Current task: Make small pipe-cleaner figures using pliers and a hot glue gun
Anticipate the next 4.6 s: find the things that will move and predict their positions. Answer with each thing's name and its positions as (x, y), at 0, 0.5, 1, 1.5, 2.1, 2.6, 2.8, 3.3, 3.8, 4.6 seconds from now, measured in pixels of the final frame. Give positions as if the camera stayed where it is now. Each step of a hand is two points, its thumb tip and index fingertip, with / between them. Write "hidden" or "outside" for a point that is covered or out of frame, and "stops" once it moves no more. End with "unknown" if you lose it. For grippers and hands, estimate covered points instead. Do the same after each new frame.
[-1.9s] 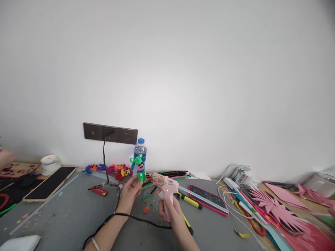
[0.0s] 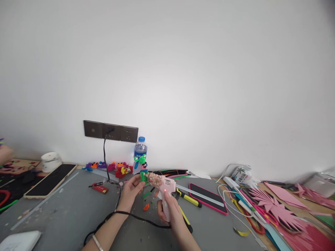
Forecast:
pink hot glue gun: (166, 189) (170, 183) (110, 192) (56, 200) stops
right hand: (166, 191)/(156, 198) (172, 185)/(161, 201) unknown

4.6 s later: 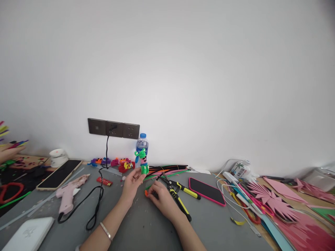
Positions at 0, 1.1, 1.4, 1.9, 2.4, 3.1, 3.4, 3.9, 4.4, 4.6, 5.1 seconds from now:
green, pink and blue pipe-cleaner figure: (143, 162) (157, 174) (157, 174) (157, 175) (157, 175) (156, 171) (153, 170) (151, 172) (151, 172) stops
small orange pipe-cleaner piece: (147, 193) (156, 180) (156, 180) (156, 179) (156, 180) (155, 176) (154, 176) (155, 177) stops
left hand: (147, 173)/(145, 169) (149, 177)/(150, 181) (151, 177)/(152, 180) (151, 178)/(153, 181) (152, 179)/(154, 180) (150, 177)/(152, 176) (153, 181)/(154, 175) (155, 184)/(154, 176) stops
right hand: (151, 194)/(150, 198) (160, 181)/(159, 186) (160, 182)/(160, 186) (160, 182)/(159, 186) (159, 183)/(159, 187) (160, 179)/(160, 181) (162, 179)/(162, 180) (160, 181)/(159, 181) (159, 181)/(159, 181) (160, 181)/(159, 182) (159, 181)/(159, 178)

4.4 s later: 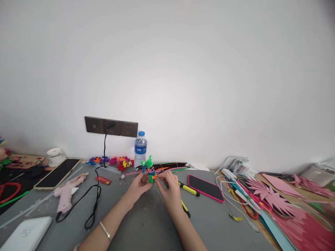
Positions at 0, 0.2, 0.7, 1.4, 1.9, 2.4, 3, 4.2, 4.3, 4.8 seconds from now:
small orange pipe-cleaner piece: (155, 177) (155, 177) (155, 177) (155, 177) (154, 175) (156, 177) (156, 177) (156, 176) (155, 174) (151, 172)
left hand: (155, 183)/(153, 174) (155, 183)/(153, 175) (154, 182)/(152, 175) (154, 183)/(152, 176) (153, 180)/(153, 175) (154, 182)/(153, 176) (154, 182)/(153, 176) (154, 181)/(154, 176) (152, 178)/(153, 175) (148, 174)/(150, 174)
right hand: (158, 179)/(157, 179) (159, 179)/(158, 179) (158, 179)/(158, 176) (160, 178)/(158, 179) (158, 179)/(157, 174) (159, 178)/(158, 177) (159, 178)/(158, 179) (159, 179)/(158, 176) (159, 179)/(159, 174) (162, 176)/(163, 173)

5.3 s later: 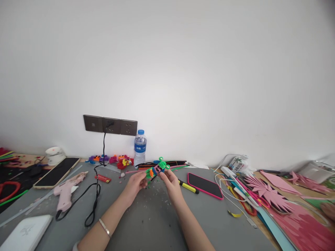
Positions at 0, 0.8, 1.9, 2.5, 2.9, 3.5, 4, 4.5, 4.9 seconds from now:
left hand: (147, 172)/(150, 176) (150, 174)/(152, 179) (152, 176)/(150, 179) (152, 176)/(150, 181) (152, 177)/(149, 182) (153, 177)/(150, 179) (152, 177)/(148, 182) (152, 177)/(150, 181) (153, 177)/(150, 180)
right hand: (161, 172)/(159, 170) (162, 172)/(160, 171) (159, 173)/(159, 173) (158, 174)/(158, 174) stops

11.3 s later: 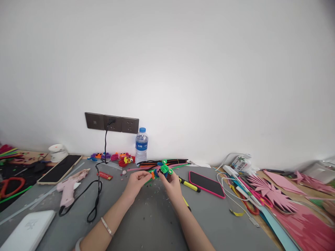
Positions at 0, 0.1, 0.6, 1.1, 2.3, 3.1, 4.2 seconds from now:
left hand: (153, 174)/(151, 178) (153, 174)/(151, 178) (150, 171)/(149, 175) (155, 177)/(155, 174) (154, 175)/(154, 173) (154, 176)/(155, 174) (157, 178)/(158, 175)

